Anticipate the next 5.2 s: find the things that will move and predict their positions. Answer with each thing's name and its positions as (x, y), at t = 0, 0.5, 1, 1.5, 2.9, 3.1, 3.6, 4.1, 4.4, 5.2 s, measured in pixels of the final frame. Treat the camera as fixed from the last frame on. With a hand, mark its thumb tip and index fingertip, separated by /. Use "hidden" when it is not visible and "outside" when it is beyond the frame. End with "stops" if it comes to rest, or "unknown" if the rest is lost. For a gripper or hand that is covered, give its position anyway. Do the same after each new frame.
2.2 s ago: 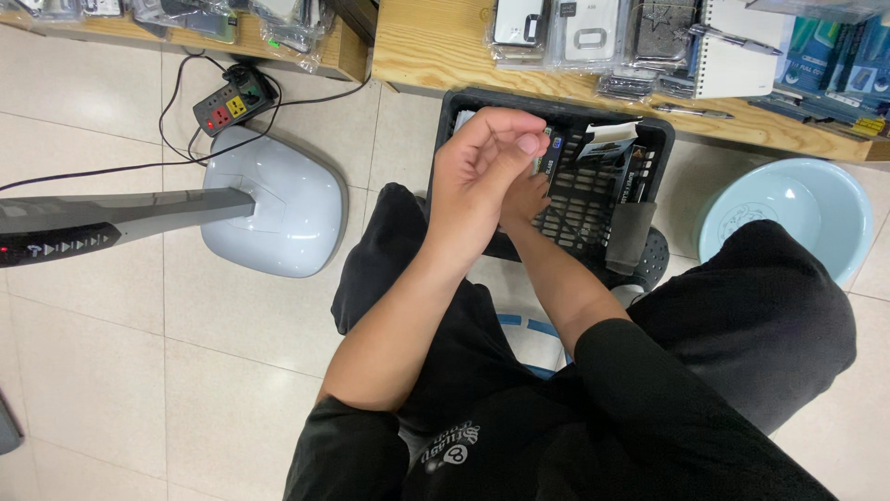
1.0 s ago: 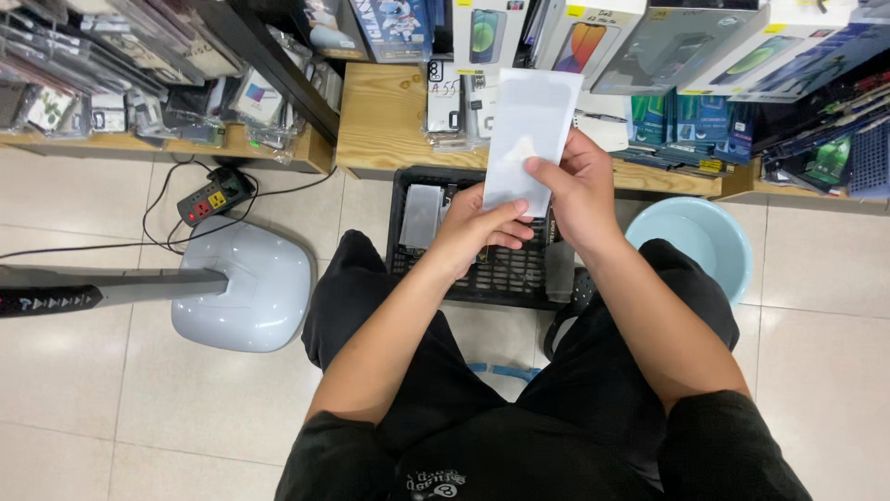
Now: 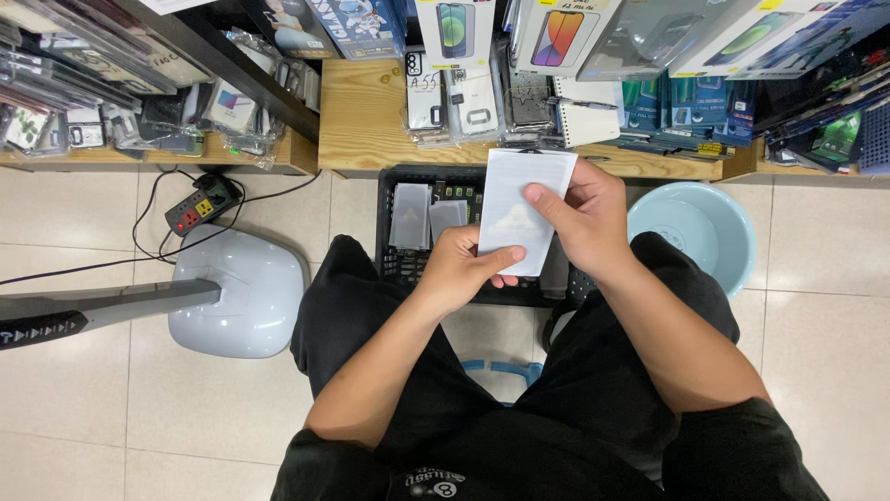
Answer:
white translucent sleeve: (523, 212) (516, 219) (514, 232) (506, 264) (516, 276) (508, 263) (498, 258) (492, 252) stops
black Super Glass screen protector: hidden (520, 158) (519, 174) (505, 197) (539, 227) (514, 242) (498, 254) (490, 253) stops
left hand: (521, 254)/(520, 250) (522, 263)/(522, 258) (529, 260)/(525, 248) (496, 244)/(552, 256) (490, 222)/(561, 230) (477, 213)/(547, 226) (465, 206)/(541, 226) (455, 212)/(526, 222) (448, 209)/(508, 214) (451, 213)/(518, 218)
right hand: (527, 185)/(532, 177) (521, 194)/(524, 188) (521, 206)/(522, 200) (527, 205)/(527, 199) (561, 159)/(565, 170) (530, 178)/(532, 179) (513, 192)/(511, 188) (514, 255)/(481, 201) (503, 316)/(450, 246) (505, 278)/(472, 199)

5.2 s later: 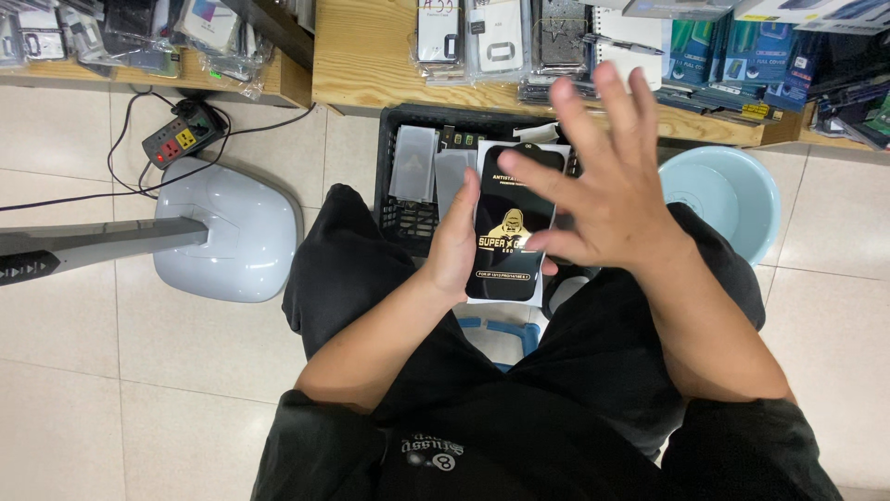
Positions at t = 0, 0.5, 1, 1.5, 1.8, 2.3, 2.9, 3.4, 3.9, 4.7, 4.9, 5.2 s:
white translucent sleeve: (513, 224) (518, 228) (511, 221) (511, 226) (514, 229) (511, 228) (513, 226) (495, 210) (466, 191) (463, 186) stops
black Super Glass screen protector: (513, 223) (517, 227) (507, 223) (508, 227) (514, 231) (512, 231) (513, 226) (495, 210) (465, 194) stops
left hand: (471, 170)/(548, 180) (479, 174)/(555, 198) (476, 177)/(527, 179) (486, 192)/(532, 200) (487, 192)/(547, 193) (474, 188)/(542, 188) (472, 177)/(552, 193) (450, 160)/(530, 177) (413, 143)/(499, 148) (408, 143)/(498, 148) (404, 140)/(493, 144) (404, 141)/(494, 141)
right hand: (533, 256)/(503, 158) (533, 246)/(504, 150) (511, 288)/(476, 196) (512, 298)/(479, 213) (520, 282)/(488, 197) (524, 290)/(482, 210) (551, 269)/(507, 174) (532, 274)/(492, 177) (514, 324)/(460, 248) (482, 342)/(434, 277) (496, 324)/(452, 266) (510, 289)/(474, 217)

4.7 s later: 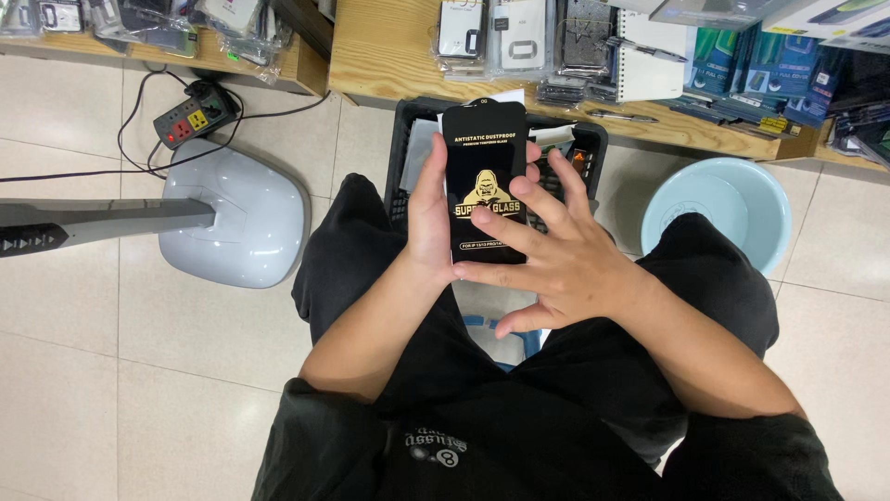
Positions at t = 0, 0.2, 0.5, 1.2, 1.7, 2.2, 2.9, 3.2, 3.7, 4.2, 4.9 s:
white translucent sleeve: (487, 181) (484, 178) (486, 180) (471, 174) (471, 174) (468, 169) (541, 211) (558, 226) (551, 237) (566, 246) (543, 233)
black Super Glass screen protector: (487, 184) (481, 181) (483, 184) (467, 177) (471, 176) (462, 171) (545, 202) (572, 189) (601, 175) (601, 169) (578, 193)
left hand: (434, 135)/(525, 145) (431, 131)/(521, 140) (430, 132)/(521, 138) (411, 126)/(511, 134) (415, 135)/(504, 134) (405, 125)/(493, 119) (523, 167)/(582, 172) (576, 222)/(600, 191) (570, 226)/(595, 207) (539, 196)/(619, 217) (555, 207)/(595, 195)
right hand: (496, 339)/(453, 271) (513, 321)/(472, 261) (529, 288)/(497, 213) (527, 338)/(489, 266) (508, 336)/(464, 263) (535, 314)/(496, 248) (550, 189)/(575, 117) (591, 164)/(609, 124) (660, 120)/(651, 90) (655, 104)/(655, 92) (625, 113)/(597, 102)

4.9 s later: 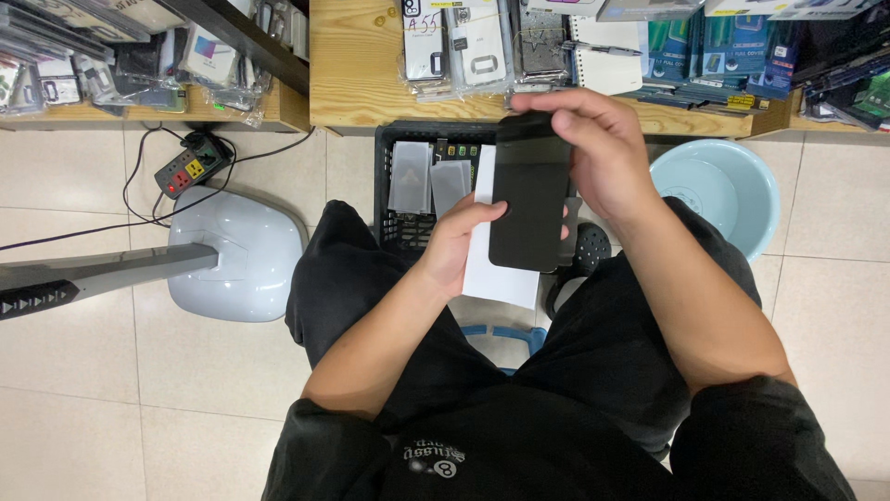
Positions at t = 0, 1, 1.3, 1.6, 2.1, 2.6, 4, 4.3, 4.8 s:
white translucent sleeve: (503, 234) (499, 197) (485, 188) (483, 183) (499, 195) (492, 190) (468, 180) (456, 175) (447, 172)
black Super Glass screen protector: (530, 192) (503, 201) (485, 217) (484, 215) (499, 220) (493, 218) (472, 202) (462, 196) (455, 195)
left hand: (509, 207)/(548, 192) (469, 180)/(526, 174) (450, 173)/(511, 163) (449, 173)/(512, 161) (467, 185)/(514, 170) (455, 182)/(522, 180) (430, 160)/(490, 156) (418, 156)/(474, 152) (409, 153)/(469, 143)
right hand: (558, 112)/(535, 106) (517, 194)/(494, 150) (489, 261)/(456, 202) (483, 261)/(455, 218) (496, 225)/(480, 163) (515, 210)/(500, 131) (490, 236)/(466, 157) (473, 274)/(443, 201) (474, 279)/(445, 207)

